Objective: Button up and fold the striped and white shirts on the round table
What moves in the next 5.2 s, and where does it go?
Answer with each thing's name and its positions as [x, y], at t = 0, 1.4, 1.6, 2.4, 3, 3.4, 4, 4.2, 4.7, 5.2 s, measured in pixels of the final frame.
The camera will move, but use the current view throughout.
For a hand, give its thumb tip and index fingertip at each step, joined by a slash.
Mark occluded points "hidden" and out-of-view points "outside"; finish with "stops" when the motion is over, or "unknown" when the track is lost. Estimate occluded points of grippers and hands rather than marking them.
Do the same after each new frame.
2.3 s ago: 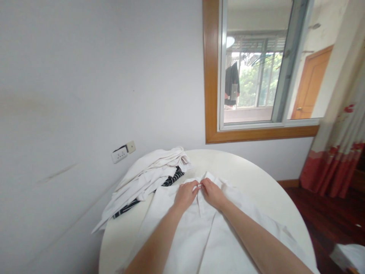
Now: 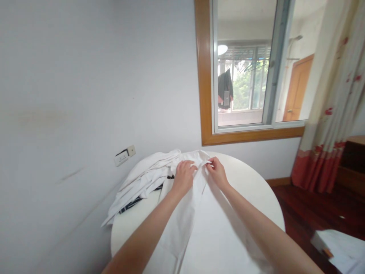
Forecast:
white button-up shirt: [202, 221] [201, 231] [201, 230] [202, 235] [203, 233] [204, 238] [216, 234] [212, 242] [198, 241] [199, 241]
left hand: [191, 171]/[197, 169] [195, 192]/[198, 192] [195, 193]/[198, 193] [198, 195]/[197, 196] [193, 189]/[192, 190] [203, 202]/[202, 199] outside outside [171, 214]/[172, 211] [201, 205]/[203, 205]
right hand: [209, 163]/[209, 162] [201, 191]/[197, 187] [197, 192]/[197, 191] [199, 190]/[203, 200] [206, 180]/[211, 190] [206, 179]/[209, 185] [208, 162]/[210, 164] [204, 171]/[204, 172] [212, 206]/[203, 202] [216, 233]/[205, 232]

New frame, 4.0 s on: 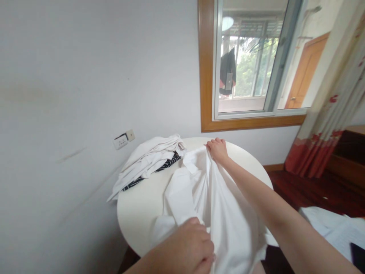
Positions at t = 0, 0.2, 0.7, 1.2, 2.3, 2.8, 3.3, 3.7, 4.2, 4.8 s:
white button-up shirt: [212, 207] [208, 214] [195, 213] [197, 213] [196, 203] [198, 205] stops
left hand: [214, 260]/[204, 263] [196, 238]/[180, 250] [171, 191]/[171, 189] [199, 184]/[201, 184] [188, 173]/[192, 173] [196, 178]/[200, 174] [195, 176]/[196, 175] [194, 179]/[195, 178] [198, 182]/[200, 180] [198, 179]/[197, 179]
right hand: [206, 145]/[209, 148] [202, 154]/[203, 155] [209, 185]/[201, 181] [212, 207]/[202, 206] [198, 176]/[196, 175] [204, 171]/[203, 175] [199, 173]/[199, 178] [195, 178]/[198, 184] [199, 179]/[203, 187] [199, 175]/[204, 184]

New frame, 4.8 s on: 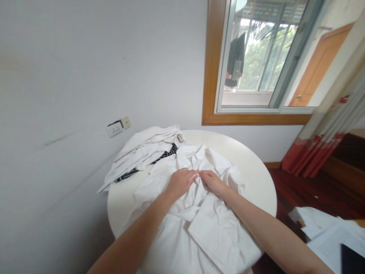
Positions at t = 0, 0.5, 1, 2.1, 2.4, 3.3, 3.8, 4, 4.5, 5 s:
white button-up shirt: [195, 205] [195, 203] [201, 206] [201, 200] [202, 201] [201, 199] [203, 200] [203, 200] [202, 200] [199, 201]
left hand: [197, 176]/[196, 175] [190, 169]/[191, 168] [198, 182]/[201, 182] [199, 173]/[203, 172] [203, 174]/[207, 171] [200, 176]/[203, 172] [200, 174]/[202, 173] [199, 175]/[201, 175] [199, 177]/[201, 175] [201, 180]/[201, 179]
right hand: [199, 171]/[203, 181] [204, 166]/[206, 175] [209, 158]/[210, 162] [207, 166]/[205, 170] [208, 164]/[208, 170] [205, 167]/[206, 174] [205, 171]/[204, 179] [203, 174]/[203, 180] [202, 174]/[206, 183] [201, 175]/[209, 183]

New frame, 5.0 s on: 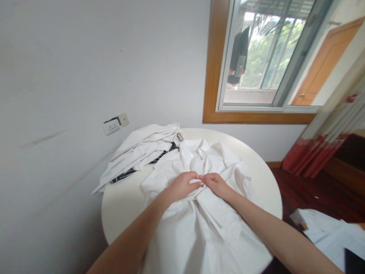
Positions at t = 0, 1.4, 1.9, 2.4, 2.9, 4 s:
left hand: [202, 183]/[201, 182] [203, 183]/[200, 186] [203, 179]/[201, 183] [184, 161]/[183, 162] [193, 168]/[195, 159] [203, 180]/[209, 176]
right hand: [201, 178]/[210, 186] [202, 186]/[201, 180] [202, 182]/[203, 182] [220, 160]/[222, 160] [223, 156]/[222, 152] [222, 158]/[219, 152]

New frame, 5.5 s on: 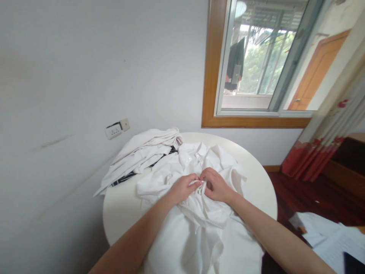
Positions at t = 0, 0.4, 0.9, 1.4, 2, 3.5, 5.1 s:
white button-up shirt: [200, 207] [200, 206] [200, 206] [201, 205] [201, 207] [199, 207] [201, 196]
right hand: [204, 186]/[201, 182] [207, 185]/[202, 179] [204, 183]/[203, 182] [205, 183]/[204, 182] [205, 184]/[204, 183] [220, 167]/[221, 166] [210, 133]/[208, 131]

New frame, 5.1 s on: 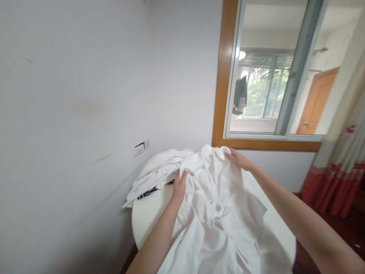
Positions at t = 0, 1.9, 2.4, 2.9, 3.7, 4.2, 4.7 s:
white button-up shirt: [220, 213] [118, 156] [157, 165] [161, 169] stops
left hand: [185, 170]/[188, 168] [146, 122]/[144, 121] [183, 158]/[178, 152] [194, 162]/[192, 154] [212, 201]/[208, 191] unknown
right hand: [225, 155]/[223, 153] [219, 190]/[215, 190] [219, 191]/[214, 191] [222, 188]/[218, 184] [223, 200]/[224, 191] unknown

